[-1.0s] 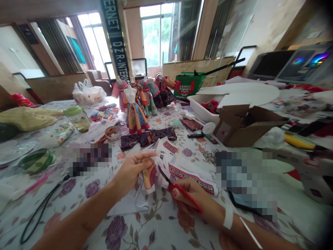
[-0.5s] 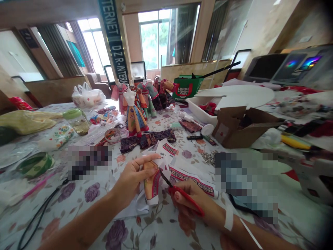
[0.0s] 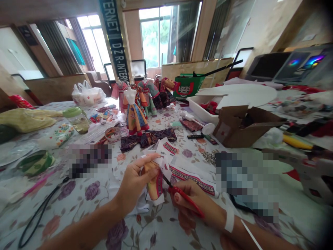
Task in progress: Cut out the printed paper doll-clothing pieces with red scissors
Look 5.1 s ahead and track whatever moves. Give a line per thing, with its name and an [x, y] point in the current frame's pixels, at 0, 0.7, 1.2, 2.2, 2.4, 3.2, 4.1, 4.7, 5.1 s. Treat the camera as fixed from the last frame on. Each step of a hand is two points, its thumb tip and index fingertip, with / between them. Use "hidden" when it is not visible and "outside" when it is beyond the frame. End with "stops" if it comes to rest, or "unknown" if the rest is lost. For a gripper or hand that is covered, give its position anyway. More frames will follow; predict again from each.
red-handled scissors: [177, 192] [177, 196] [176, 196] [172, 199] [173, 198] [175, 197] stops
right hand: [173, 195]/[180, 206] [172, 197]/[176, 207] [171, 196]/[178, 206] [171, 198]/[180, 205] [166, 197]/[175, 204] [164, 197]/[173, 200] [164, 197]/[173, 204] [165, 196]/[175, 206] [165, 199]/[176, 207]

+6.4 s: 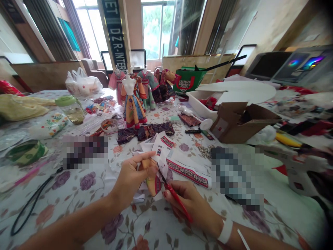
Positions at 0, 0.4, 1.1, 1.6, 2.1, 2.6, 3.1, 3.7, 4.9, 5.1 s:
red-handled scissors: [172, 192] [173, 194] [174, 196] [174, 196] [174, 192] [172, 188] [171, 189] [170, 188] stops
paper with orange doll-clothing print: [153, 178] [154, 180] [157, 179] [158, 178] [156, 177] [146, 173] stops
left hand: [158, 166]/[155, 153] [159, 166]/[156, 153] [157, 165]/[156, 154] [157, 165]/[155, 154] [155, 164]/[155, 153] [152, 163]/[154, 152] [151, 164]/[153, 152] stops
right hand: [159, 193]/[172, 203] [160, 191]/[170, 205] [161, 190]/[168, 205] [160, 192]/[171, 207] [162, 188]/[172, 205] stops

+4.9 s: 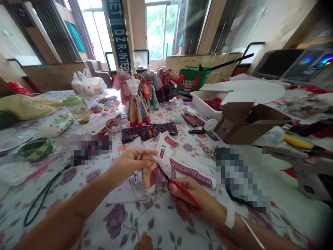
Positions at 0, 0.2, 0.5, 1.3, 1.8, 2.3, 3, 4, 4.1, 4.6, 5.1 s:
red-handled scissors: [174, 184] [174, 185] [174, 189] [173, 194] stops
paper with orange doll-clothing print: [150, 173] [150, 174] [146, 176] [144, 179] [142, 181] [142, 181] [142, 180] [145, 183] stops
left hand: [155, 163]/[158, 153] [154, 164]/[158, 153] [152, 166]/[158, 156] [148, 170]/[157, 159] [148, 173]/[157, 162] [148, 173]/[156, 162] [148, 172]/[157, 161] [150, 175]/[159, 161] stops
right hand: [168, 183]/[179, 201] [168, 184]/[179, 200] [168, 187]/[180, 202] [165, 199]/[177, 206] [162, 205]/[177, 209] [162, 204]/[178, 208] [163, 203]/[178, 208] [166, 195]/[177, 207] [166, 195]/[177, 207] [166, 196]/[178, 208] [165, 198]/[178, 208]

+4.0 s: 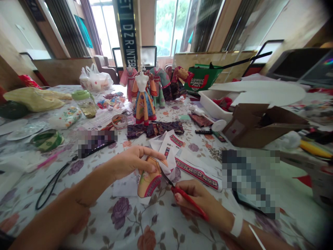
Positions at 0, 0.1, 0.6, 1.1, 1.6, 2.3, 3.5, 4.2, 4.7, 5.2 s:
right hand: [172, 193]/[183, 205] [172, 192]/[182, 206] [172, 194]/[183, 206] [171, 196]/[183, 207] [170, 199]/[184, 206] [171, 195]/[183, 206] stops

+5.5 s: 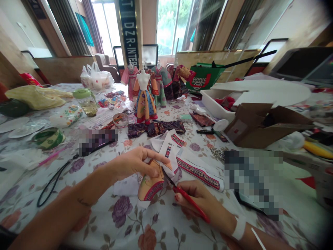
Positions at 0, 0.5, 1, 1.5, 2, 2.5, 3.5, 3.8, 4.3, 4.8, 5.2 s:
red-handled scissors: [181, 192] [180, 192] [195, 178] [191, 175] [188, 173] [190, 172] [190, 174] [189, 176] [189, 177] stops
paper with orange doll-clothing print: [153, 181] [153, 182] [151, 175] [159, 183] [157, 170] [159, 173] [164, 169] [165, 171] [163, 169] [162, 172] [166, 174]
left hand: [159, 176]/[170, 163] [159, 176]/[170, 164] [157, 171]/[166, 154] [160, 190]/[173, 161] [155, 146]/[156, 141] [148, 152]/[146, 149] [159, 159]/[153, 160] [156, 164]/[152, 157] [154, 163]/[148, 154] [155, 164]/[153, 153] [165, 175]/[166, 168]
right hand: [172, 193]/[184, 206] [172, 193]/[184, 205] [182, 179]/[190, 187] [174, 181]/[181, 179] [173, 177]/[183, 177] [175, 173]/[185, 176] [177, 176]/[185, 178] [176, 177]/[184, 179] [175, 177]/[184, 180] [175, 179]/[184, 181] [175, 181]/[183, 181]

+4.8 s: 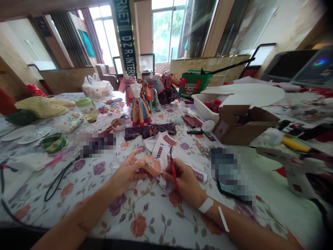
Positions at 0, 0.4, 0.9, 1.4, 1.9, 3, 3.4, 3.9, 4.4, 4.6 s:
red-handled scissors: [173, 171] [173, 172] [171, 172] [172, 172] [168, 176] [168, 180] stops
paper with orange doll-clothing print: [152, 167] [156, 168] [154, 168] [154, 166] [149, 157] [151, 160] stops
left hand: [145, 160]/[145, 152] [154, 169]/[156, 164] [158, 170]/[157, 168] [158, 168]/[161, 165] [152, 159]/[153, 152] [149, 161]/[152, 154] stops
right hand: [163, 172]/[170, 173] [163, 174]/[170, 174] [162, 176]/[168, 176] [161, 174]/[168, 175] [160, 179]/[170, 189] [160, 187]/[172, 194] [160, 187]/[172, 194] [161, 189]/[172, 194] [160, 184]/[172, 193] [159, 182]/[172, 192]

